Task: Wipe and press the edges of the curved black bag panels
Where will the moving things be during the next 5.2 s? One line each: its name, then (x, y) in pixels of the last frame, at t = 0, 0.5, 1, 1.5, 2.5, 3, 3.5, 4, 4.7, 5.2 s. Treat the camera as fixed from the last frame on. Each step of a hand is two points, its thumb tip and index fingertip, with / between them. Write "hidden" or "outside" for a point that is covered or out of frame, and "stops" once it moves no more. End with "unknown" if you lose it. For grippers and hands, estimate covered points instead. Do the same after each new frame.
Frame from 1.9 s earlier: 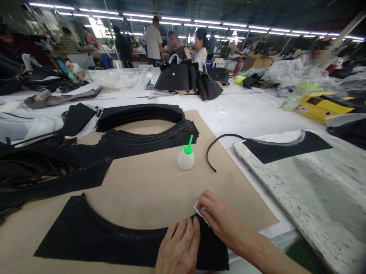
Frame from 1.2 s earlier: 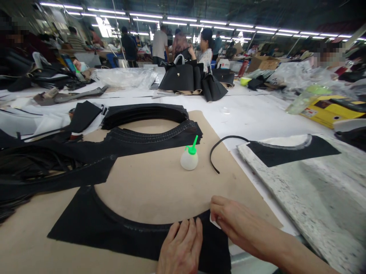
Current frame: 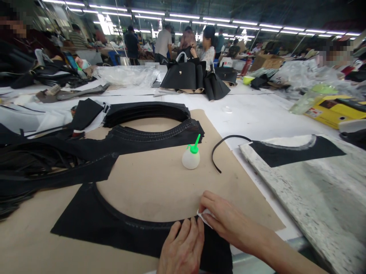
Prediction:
small white wiping cloth: (204, 216) (200, 213) (203, 216) (210, 225) (198, 228) (204, 221) (191, 222) (194, 228) (193, 217) (192, 222)
left hand: (197, 240)/(202, 222) (188, 238)/(198, 226) (189, 245)/(198, 228) (188, 245)/(197, 229) (184, 244)/(191, 228) (183, 247)/(191, 228) (182, 249)/(191, 229) (181, 250)/(191, 229) (183, 251)/(191, 229) (184, 253)/(192, 229)
right hand: (208, 213)/(205, 218) (200, 208)/(197, 213) (205, 214)/(200, 220) (210, 213)/(206, 221) (201, 215)/(196, 221) (203, 210)/(196, 214) (197, 215)/(193, 222) (197, 219)/(194, 229) (196, 215)/(192, 223) (199, 220)/(192, 228)

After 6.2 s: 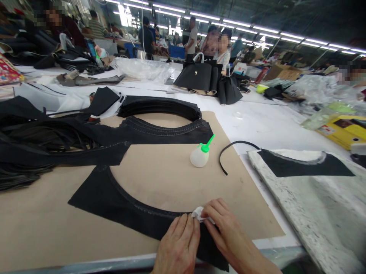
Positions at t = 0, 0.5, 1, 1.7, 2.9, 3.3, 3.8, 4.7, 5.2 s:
small white wiping cloth: (199, 214) (220, 200) (198, 206) (200, 207) (200, 206) (199, 207) (216, 204) (229, 202) (231, 204)
left hand: (191, 239)/(199, 222) (189, 231)/(197, 221) (191, 232)/(198, 220) (190, 234)/(199, 220) (191, 233)/(200, 220) (191, 233)/(201, 221) (192, 233)/(201, 219) (192, 232)/(202, 219) (201, 226)/(212, 213)
right hand: (207, 216)/(202, 224) (225, 204)/(217, 198) (208, 216)/(196, 214) (207, 216)/(200, 217) (208, 210)/(201, 212) (210, 211)/(202, 213) (224, 210)/(215, 212) (230, 205)/(229, 209) (236, 207)/(224, 196)

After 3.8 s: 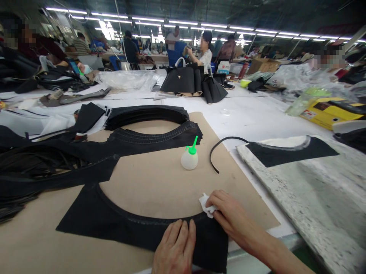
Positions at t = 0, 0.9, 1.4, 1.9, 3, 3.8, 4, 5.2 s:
small white wiping cloth: (206, 205) (218, 201) (220, 203) (221, 205) (210, 205) (215, 206) (216, 203) hidden
left hand: (184, 240)/(193, 223) (184, 238)/(194, 223) (192, 230)/(203, 215) (203, 226)/(211, 212) stops
right hand: (214, 210)/(206, 213) (220, 204)/(219, 208) (225, 205)/(214, 196) (226, 211)/(214, 208) (219, 209)/(210, 209) (224, 217)/(207, 213) (226, 215)/(208, 211) unknown

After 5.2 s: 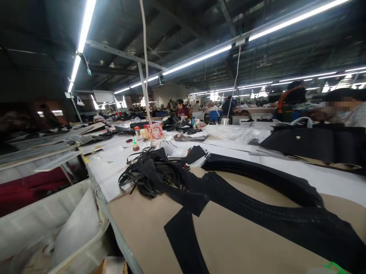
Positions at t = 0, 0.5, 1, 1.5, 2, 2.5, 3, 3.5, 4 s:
small white wiping cloth: hidden hidden hidden (206, 269) (199, 257) (201, 251) (201, 241) (198, 235) (177, 212)

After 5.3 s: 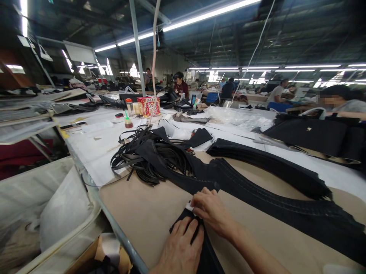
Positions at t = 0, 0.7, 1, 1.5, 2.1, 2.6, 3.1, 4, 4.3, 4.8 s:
small white wiping cloth: (190, 206) (198, 196) (245, 232) outside outside outside outside outside outside outside
squeeze bottle with green nozzle: outside outside outside outside outside outside outside outside outside (344, 270)
left hand: (198, 239)/(203, 226) (197, 243)/(205, 229) (197, 243)/(206, 230) (215, 272)/(231, 268) outside outside outside outside outside outside
right hand: (195, 205)/(193, 207) (203, 198)/(197, 194) (248, 237)/(237, 230) outside outside outside outside outside outside outside

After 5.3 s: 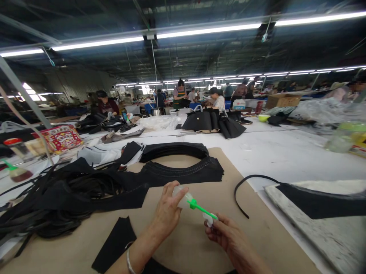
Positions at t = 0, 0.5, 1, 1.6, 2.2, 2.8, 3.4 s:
squeeze bottle with green nozzle: (183, 196) (177, 192) (179, 188) (183, 187) (187, 185) stops
left hand: (175, 207)/(189, 189) (168, 194)/(184, 188) (173, 192)/(189, 190) (186, 195)/(197, 194) (190, 197)/(201, 194) (192, 196)/(202, 194) (192, 195)/(200, 193)
right hand: (209, 217)/(206, 218) (206, 225)/(202, 221) (203, 226)/(200, 223) (203, 226)/(199, 222) (203, 226)/(199, 223) (203, 225)/(200, 224) (206, 227)/(200, 222)

